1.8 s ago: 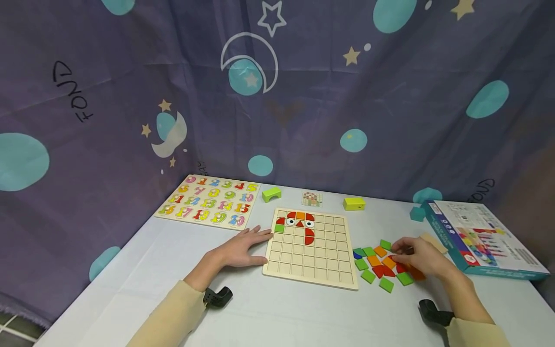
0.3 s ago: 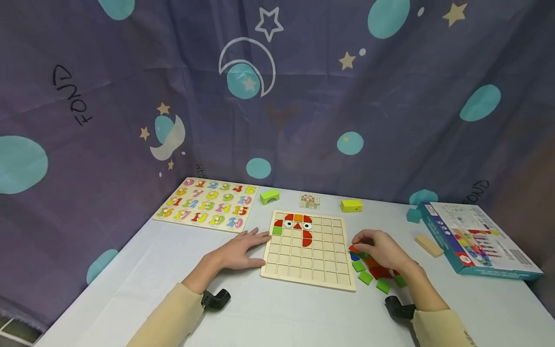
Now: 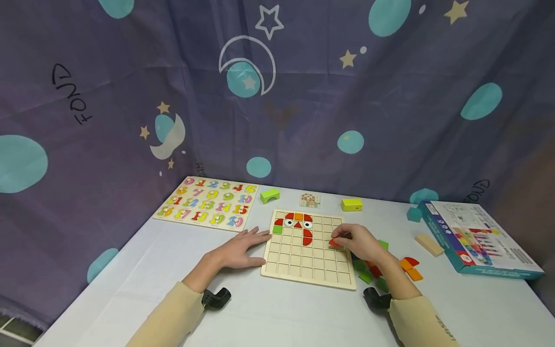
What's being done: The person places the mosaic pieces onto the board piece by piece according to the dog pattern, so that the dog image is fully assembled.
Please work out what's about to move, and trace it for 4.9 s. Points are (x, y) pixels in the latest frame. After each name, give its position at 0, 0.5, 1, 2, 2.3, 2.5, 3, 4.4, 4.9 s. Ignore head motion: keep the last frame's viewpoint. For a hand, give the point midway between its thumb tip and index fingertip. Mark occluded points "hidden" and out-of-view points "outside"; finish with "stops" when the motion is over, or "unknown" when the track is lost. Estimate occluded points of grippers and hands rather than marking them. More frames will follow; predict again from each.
red quarter-circle mosaic piece: (334, 244) (304, 235) (296, 225) (287, 231) stops
right hand: (341, 241) (312, 233) (302, 225) (294, 231) (299, 230) (308, 229) (339, 238) (384, 270) (380, 274)

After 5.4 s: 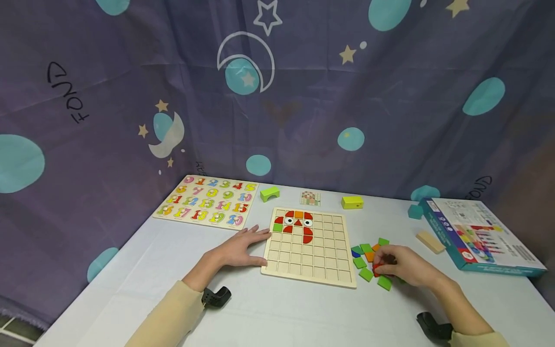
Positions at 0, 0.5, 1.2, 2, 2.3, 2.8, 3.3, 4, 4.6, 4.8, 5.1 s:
red quarter-circle mosaic piece: (376, 270) (371, 263) (348, 252) (313, 240) (304, 235) (293, 236) (288, 237) stops
right hand: (382, 271) (380, 264) (355, 255) (319, 237) (310, 235) (300, 234) (294, 234) (293, 238) stops

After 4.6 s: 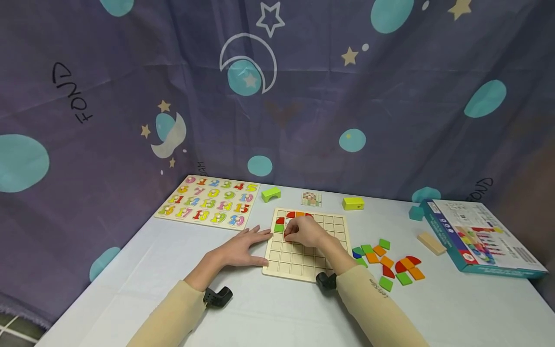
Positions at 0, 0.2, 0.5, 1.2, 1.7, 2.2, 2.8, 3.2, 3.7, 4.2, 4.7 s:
red quarter-circle mosaic piece: (388, 272) (388, 272) (388, 272) (388, 272) (388, 272) (388, 272) (388, 272) (387, 271) (386, 269) (381, 261) (347, 251)
right hand: (293, 239) (292, 239) (293, 239) (295, 239) (308, 235) (345, 236) (382, 256) (391, 270) (391, 273) (386, 263) (353, 249)

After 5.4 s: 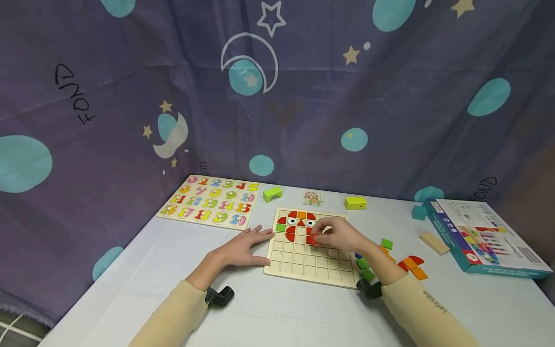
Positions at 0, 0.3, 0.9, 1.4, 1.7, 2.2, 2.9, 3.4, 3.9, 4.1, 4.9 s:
red quarter-circle mosaic piece: (314, 240) (300, 237) (281, 234) stops
right hand: (321, 239) (308, 236) (290, 233) (286, 234) (287, 235) (288, 234) (316, 228) (361, 229) (391, 240) (400, 244) (402, 255)

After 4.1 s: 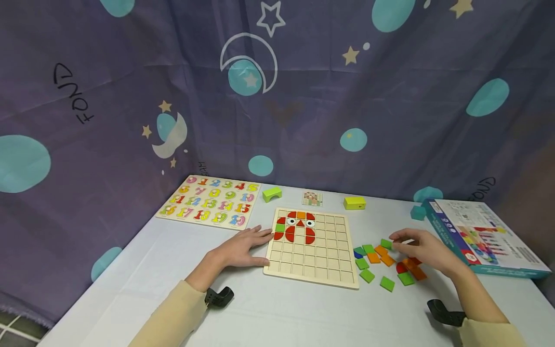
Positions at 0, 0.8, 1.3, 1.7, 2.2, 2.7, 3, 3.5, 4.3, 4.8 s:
orange square mosaic piece: (388, 260) (388, 260) (386, 258) (387, 258) (386, 259) (374, 251) (351, 243) (321, 236) (300, 237) (299, 239)
right hand: (399, 244) (401, 255) (394, 260) (393, 261) (394, 259) (381, 251) (360, 242) (329, 234) (307, 235) (306, 238)

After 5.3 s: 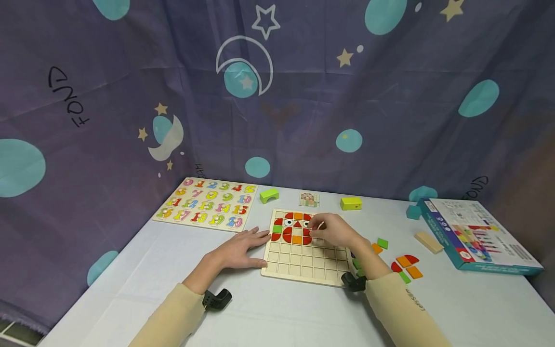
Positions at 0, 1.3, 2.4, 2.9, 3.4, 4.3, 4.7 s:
green square mosaic piece: hidden (363, 248) (354, 244) (320, 242) (299, 244) (295, 248) (296, 249)
right hand: (317, 233) (371, 249) (362, 242) (328, 239) (308, 242) (307, 248) (323, 244)

